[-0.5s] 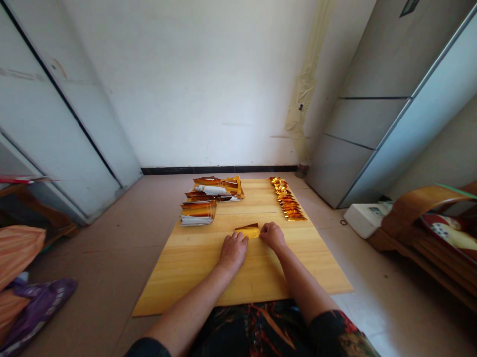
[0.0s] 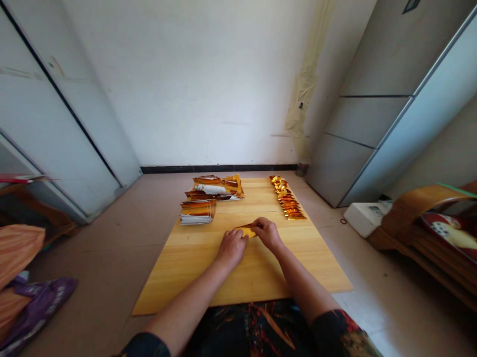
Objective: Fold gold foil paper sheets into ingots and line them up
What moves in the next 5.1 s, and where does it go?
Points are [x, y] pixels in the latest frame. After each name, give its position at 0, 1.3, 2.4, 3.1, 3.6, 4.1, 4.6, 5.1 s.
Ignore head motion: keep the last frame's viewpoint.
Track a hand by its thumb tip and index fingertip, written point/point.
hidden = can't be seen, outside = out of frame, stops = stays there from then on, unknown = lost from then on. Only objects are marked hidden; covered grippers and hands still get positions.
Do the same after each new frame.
left hand: [245, 241]/[248, 241] [234, 239]/[237, 238] [234, 234]/[237, 232] [235, 238]/[239, 239] [236, 240]/[239, 241] [239, 238]/[242, 236] stops
right hand: [256, 229]/[252, 228] [253, 234]/[249, 231] [252, 235]/[249, 231] [258, 229]/[254, 229] [257, 229]/[252, 225] [256, 230]/[253, 224] [257, 231]/[255, 221] [256, 230]/[256, 217]

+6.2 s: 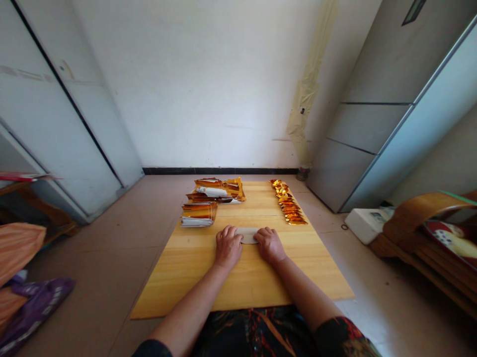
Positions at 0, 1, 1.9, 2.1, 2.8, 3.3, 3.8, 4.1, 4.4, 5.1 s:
left hand: [237, 242]/[244, 239] [241, 247]/[244, 241] [239, 241]/[243, 236] [238, 240]/[242, 232] [238, 238]/[240, 232] [234, 235]/[235, 230] [242, 249]/[246, 241] [242, 251]/[245, 244] [241, 255]/[242, 249] [244, 254]/[248, 241]
right hand: [258, 239]/[255, 242] [260, 240]/[255, 241] [264, 232]/[254, 227] [263, 241]/[253, 230] [259, 238]/[251, 232] [257, 236]/[252, 233] [253, 234]/[252, 235] [255, 238]/[250, 238] [251, 243]/[249, 245] [249, 250]/[248, 247]

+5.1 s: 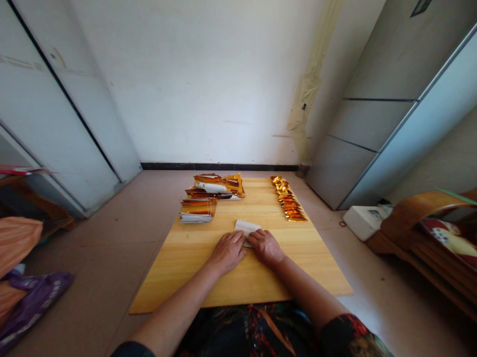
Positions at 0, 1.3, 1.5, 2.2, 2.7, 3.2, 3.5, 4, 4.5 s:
left hand: [244, 250]/[247, 238] [252, 253]/[251, 238] [251, 252]/[252, 238] [250, 251]/[251, 237] [250, 252]/[250, 239] [248, 251]/[248, 239] [247, 249]/[248, 239] [249, 250]/[248, 241] [246, 240]/[246, 243]
right hand: [248, 246]/[247, 243] [255, 230]/[250, 228] [252, 235]/[247, 234] [250, 237]/[247, 234] [258, 238]/[258, 237] [250, 243]/[247, 232] [260, 246]/[256, 236] [255, 244]/[255, 242] [254, 241]/[254, 240]

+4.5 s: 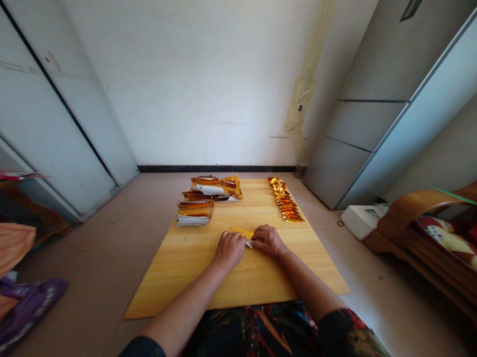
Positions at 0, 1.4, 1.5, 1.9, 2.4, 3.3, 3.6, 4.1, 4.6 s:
left hand: [244, 242]/[244, 244] [242, 244]/[243, 243] [241, 244]/[244, 243] [243, 245]/[247, 242] [243, 248]/[248, 242] [240, 254]/[245, 248] [240, 254]/[244, 249] [238, 256]/[241, 251] [239, 251]/[242, 250]

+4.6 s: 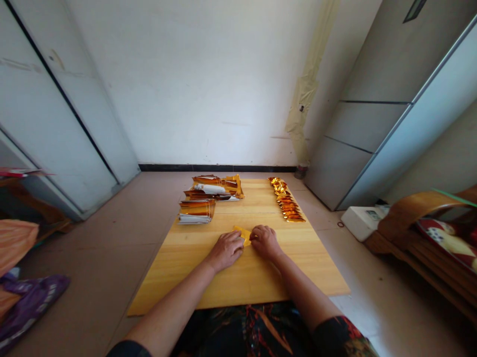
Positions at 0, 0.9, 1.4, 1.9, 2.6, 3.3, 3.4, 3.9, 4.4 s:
right hand: [254, 240]/[251, 240] [245, 250]/[239, 252] [245, 252]/[243, 251] [247, 252]/[245, 253] [246, 248]/[245, 251] [248, 253]/[247, 252] [249, 253]/[247, 252] [244, 248]/[245, 247] [245, 245]/[245, 247]

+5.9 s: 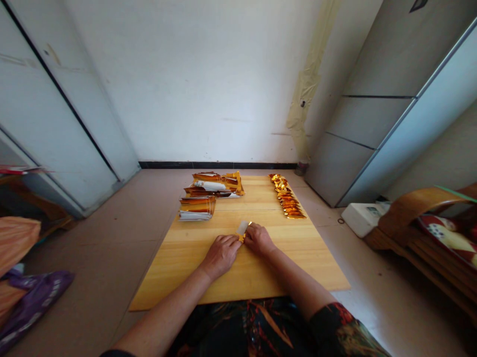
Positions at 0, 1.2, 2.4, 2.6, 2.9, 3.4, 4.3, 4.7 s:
left hand: [235, 247]/[243, 244] [237, 247]/[243, 244] [243, 241]/[244, 242] [240, 239]/[242, 241] [237, 239]/[242, 240] [243, 238]/[241, 237] [237, 233]/[240, 237] [242, 236]/[241, 236]

